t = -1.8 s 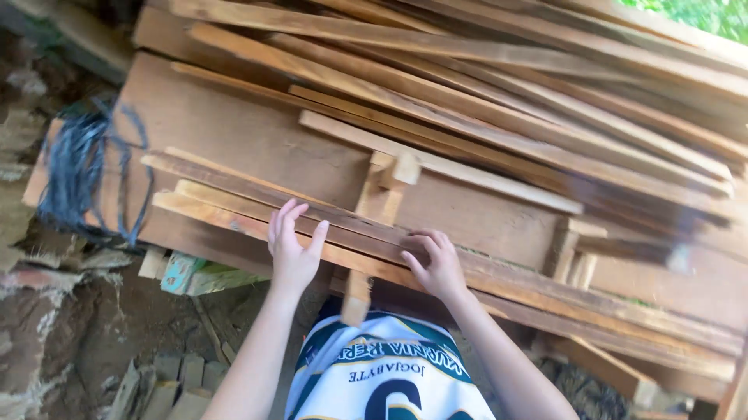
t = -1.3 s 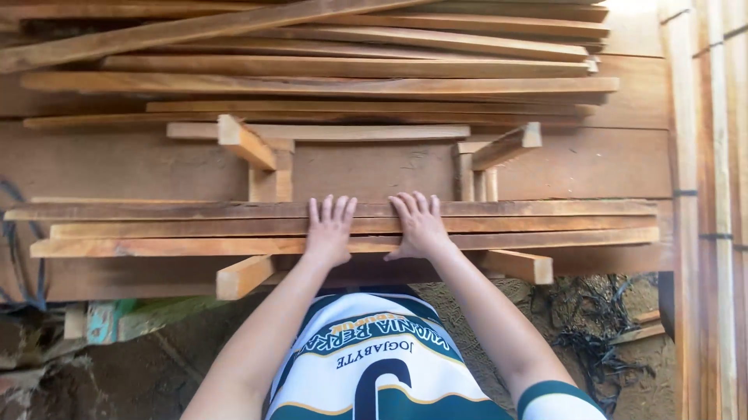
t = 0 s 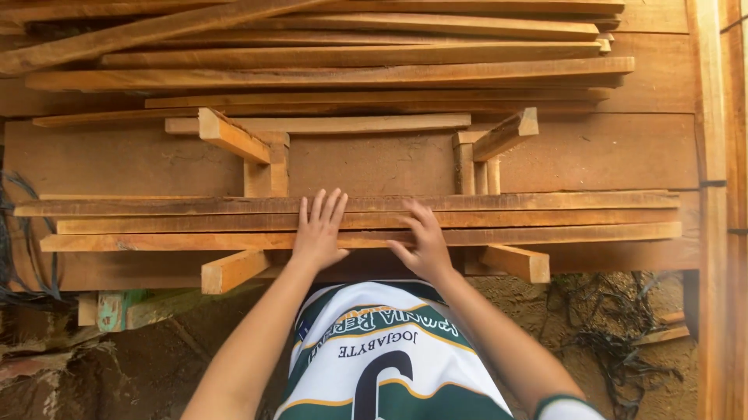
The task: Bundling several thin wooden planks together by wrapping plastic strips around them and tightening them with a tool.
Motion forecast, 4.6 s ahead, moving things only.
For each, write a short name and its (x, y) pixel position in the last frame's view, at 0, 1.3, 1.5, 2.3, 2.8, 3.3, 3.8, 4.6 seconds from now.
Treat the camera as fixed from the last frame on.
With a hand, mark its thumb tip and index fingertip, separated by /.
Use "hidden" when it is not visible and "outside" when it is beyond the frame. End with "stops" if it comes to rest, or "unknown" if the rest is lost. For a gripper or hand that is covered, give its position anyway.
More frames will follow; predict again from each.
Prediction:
bundle of thin wooden planks: (356, 220) (347, 226) (358, 220) (351, 217) (346, 186) (350, 187) (351, 175) (347, 187)
left hand: (344, 251)/(343, 195) (424, 206)/(404, 209) (421, 209)/(404, 207) (285, 212)/(306, 214) (277, 179)/(295, 185) (295, 171)/(305, 198) (275, 143)/(302, 186) (350, 219)/(355, 158)
right hand: (386, 240)/(396, 220) (441, 207)/(425, 224) (442, 210)/(424, 228) (446, 212)/(424, 219) (439, 172)/(420, 189) (363, 224)/(379, 155) (377, 209)/(369, 152) (374, 215)/(367, 158)

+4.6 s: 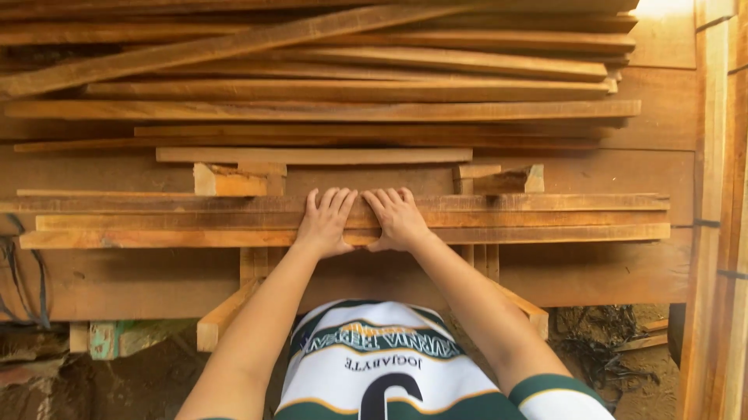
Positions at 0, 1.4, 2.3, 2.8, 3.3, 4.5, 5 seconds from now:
bundle of thin wooden planks: (346, 219) (349, 210) (357, 212) (361, 212) (358, 210) stops
left hand: (348, 248)/(354, 190) (344, 241)/(348, 219) (344, 240)/(346, 221) (350, 243)/(343, 196) (347, 242)/(351, 186) (352, 234)/(360, 193) (354, 234)/(360, 192)
right hand: (372, 248)/(366, 192) (399, 242)/(399, 219) (397, 239)/(400, 221) (402, 242)/(404, 198) (395, 247)/(397, 189) (379, 233)/(382, 214) (376, 232)/(380, 214)

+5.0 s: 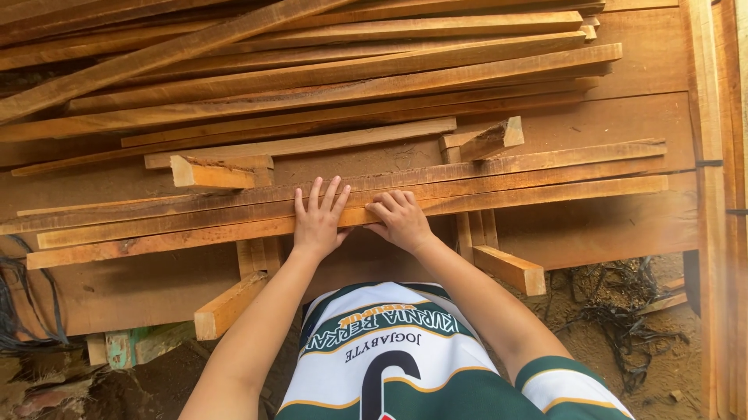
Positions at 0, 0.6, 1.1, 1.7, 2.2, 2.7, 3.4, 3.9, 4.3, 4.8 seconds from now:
bundle of thin wooden planks: (351, 201) (345, 210) (349, 211) (348, 208) (349, 192) (367, 183) (360, 184) (324, 181) (311, 199) (311, 199)
dark plastic tying strip: hidden hidden hidden hidden (72, 282) (72, 282) (72, 282) (72, 282) (72, 282) (63, 268)
left hand: (348, 230)/(348, 187) (351, 236)/(350, 176) (352, 232)/(354, 176) (355, 233)/(358, 179) (349, 212)/(338, 185) (231, 262)/(206, 228) (228, 266)/(204, 228) (138, 274)/(133, 259) (91, 326)/(96, 309) (86, 322)/(93, 311)
right hand: (369, 226)/(370, 207) (374, 234)/(364, 173) (377, 229)/(367, 172) (383, 228)/(367, 175) (349, 227)/(342, 197) (282, 231)/(288, 198) (276, 230)/(286, 200) (116, 253)/(115, 221) (96, 304)/(108, 293) (67, 269)/(72, 270)

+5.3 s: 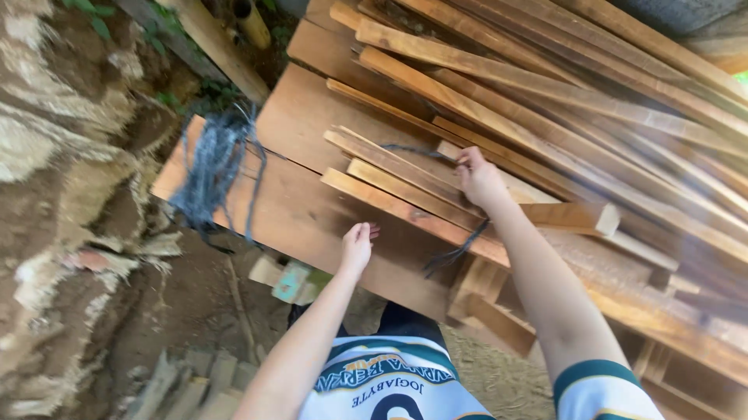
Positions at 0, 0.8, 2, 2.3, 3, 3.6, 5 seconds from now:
dark plastic tying strip: (482, 219) (481, 243) (446, 181) (462, 179) (477, 181) (463, 214) (456, 212)
left hand: (365, 224)/(375, 225) (405, 242)/(401, 244) (434, 221)/(443, 238) (463, 212)/(462, 234) (476, 175)/(474, 203) (516, 140)/(502, 163) (444, 204)/(439, 188)
right hand: (461, 170)/(460, 159) (448, 185)/(458, 177) (458, 193)/(453, 191) (454, 189)/(449, 191) (464, 187)/(457, 181) (465, 198)/(458, 201) (461, 189)/(464, 206)

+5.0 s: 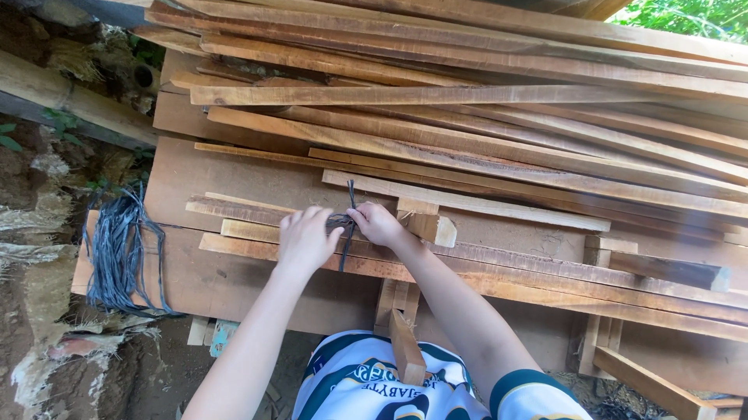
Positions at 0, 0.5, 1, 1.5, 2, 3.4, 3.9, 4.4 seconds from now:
left hand: (335, 231)/(331, 215) (337, 223)/(336, 228) (339, 217)/(338, 216) (342, 204)/(341, 212) (349, 222)/(347, 225) (348, 220)/(347, 220) (346, 219)/(345, 219) (347, 221)/(343, 225)
right hand: (347, 212)/(359, 226) (349, 207)/(356, 225) (348, 207)/(356, 227) (349, 207)/(354, 225) (348, 210)/(347, 214) (360, 222)/(354, 217) (353, 227)/(348, 220) (350, 215)/(343, 219)

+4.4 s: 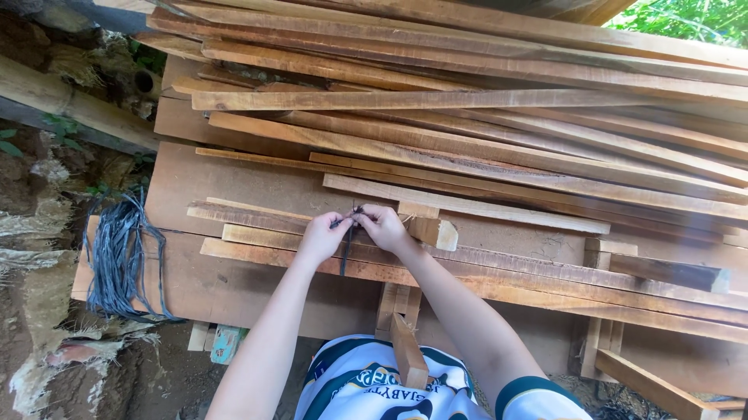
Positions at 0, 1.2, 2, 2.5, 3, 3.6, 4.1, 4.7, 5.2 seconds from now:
left hand: (351, 222)/(347, 227) (349, 240)/(352, 260) (351, 253)/(354, 275) (353, 254)/(354, 278) (355, 252)/(354, 276) (354, 254)/(351, 280) (354, 252)/(355, 275) (340, 236)/(345, 249) (348, 253)/(346, 278)
right hand: (354, 217)/(348, 220) (352, 201)/(347, 211) (346, 195)/(353, 205) (351, 222)/(350, 227) (348, 205)/(344, 216) (351, 228)/(352, 231) (343, 206)/(340, 215) (341, 205)/(340, 210) (347, 209)/(342, 214)

